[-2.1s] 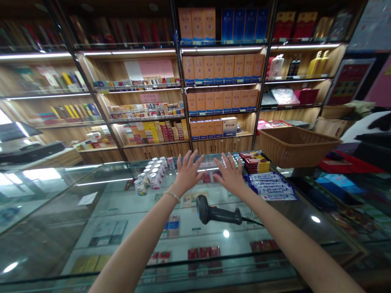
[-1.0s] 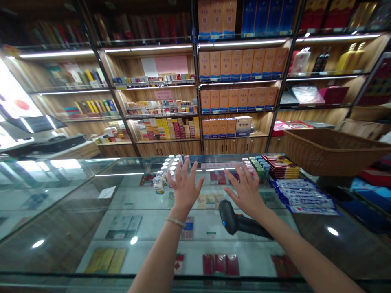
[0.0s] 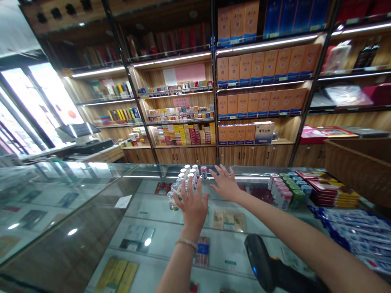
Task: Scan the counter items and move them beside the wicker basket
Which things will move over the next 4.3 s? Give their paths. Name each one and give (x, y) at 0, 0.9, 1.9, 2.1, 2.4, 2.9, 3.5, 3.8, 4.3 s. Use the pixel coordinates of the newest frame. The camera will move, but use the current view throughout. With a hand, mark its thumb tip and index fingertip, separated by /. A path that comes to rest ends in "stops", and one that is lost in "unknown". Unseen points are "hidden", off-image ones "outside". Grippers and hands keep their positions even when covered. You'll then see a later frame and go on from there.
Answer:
small pink candy pack: (204, 173) (204, 172) (216, 188) (222, 191) (239, 193) (259, 192) (266, 203) (253, 196) (247, 195)
black handheld barcode scanner: (275, 270) (275, 270) (275, 270) (275, 270) (275, 270) (275, 270) (275, 270) (275, 270) (272, 257)
left hand: (205, 193)/(200, 179) (203, 192)/(197, 180) (214, 196)/(205, 183) (219, 197)/(210, 184) (229, 198)/(223, 187) (250, 198)/(248, 192) (249, 204)/(248, 199) (239, 199)/(238, 195) (235, 199)/(234, 194)
right hand: (212, 184)/(210, 170) (204, 172)/(205, 171) (215, 187)/(217, 185) (222, 185)/(225, 183) (239, 186)/(240, 184) (268, 189)/(265, 184) (277, 201)/(273, 193) (266, 249)/(262, 211) (272, 273)/(268, 251)

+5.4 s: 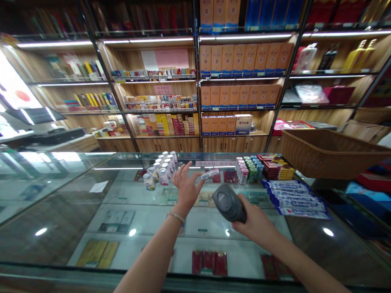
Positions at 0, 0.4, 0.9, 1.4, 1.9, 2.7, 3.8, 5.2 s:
small pink candy pack: (210, 174) (210, 173) (212, 174) (215, 174) (216, 175) (219, 177) (241, 168) (245, 171)
black handheld barcode scanner: (235, 209) (229, 212) (227, 222) stops
left hand: (203, 179)/(201, 175) (204, 178)/(203, 175) (205, 178)/(204, 175) (208, 180)/(206, 176) (213, 182)/(210, 173) (211, 183)/(214, 176) (235, 173)/(235, 173) (239, 178)/(242, 171)
right hand: (235, 222)/(231, 207) (230, 222)/(229, 210) (223, 213)/(223, 190) (224, 174)/(224, 170) (222, 173)/(225, 173) (226, 176)/(224, 173) (242, 170)/(243, 168) (247, 182)/(249, 171)

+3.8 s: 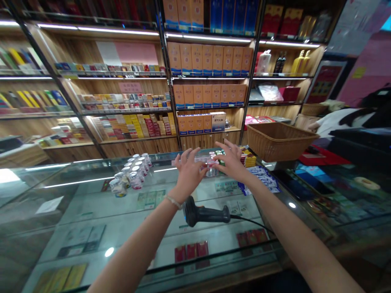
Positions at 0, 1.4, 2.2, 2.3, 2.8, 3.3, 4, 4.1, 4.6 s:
left hand: (206, 169)/(205, 169) (212, 173)/(214, 166) (212, 169)/(214, 165) (212, 169)/(215, 165) (211, 169)/(214, 165) (210, 169)/(215, 161) (203, 168)/(204, 150) (200, 166)/(200, 148) (184, 171)/(182, 153)
right hand: (212, 165)/(213, 163) (219, 175)/(219, 165) (220, 173)/(219, 165) (220, 173)/(219, 165) (220, 172)/(218, 165) (219, 174)/(219, 161) (218, 172)/(220, 154) (216, 170)/(218, 153) (197, 173)/(198, 155)

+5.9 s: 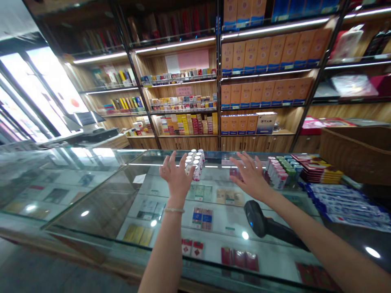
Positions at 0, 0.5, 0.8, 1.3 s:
left hand: (193, 165)/(185, 156) (193, 174)/(184, 162) (194, 177)/(190, 171) (195, 179)/(193, 173)
right hand: (231, 175)/(230, 160) (209, 169)/(205, 156) (202, 173)/(197, 165) (200, 172)/(194, 167)

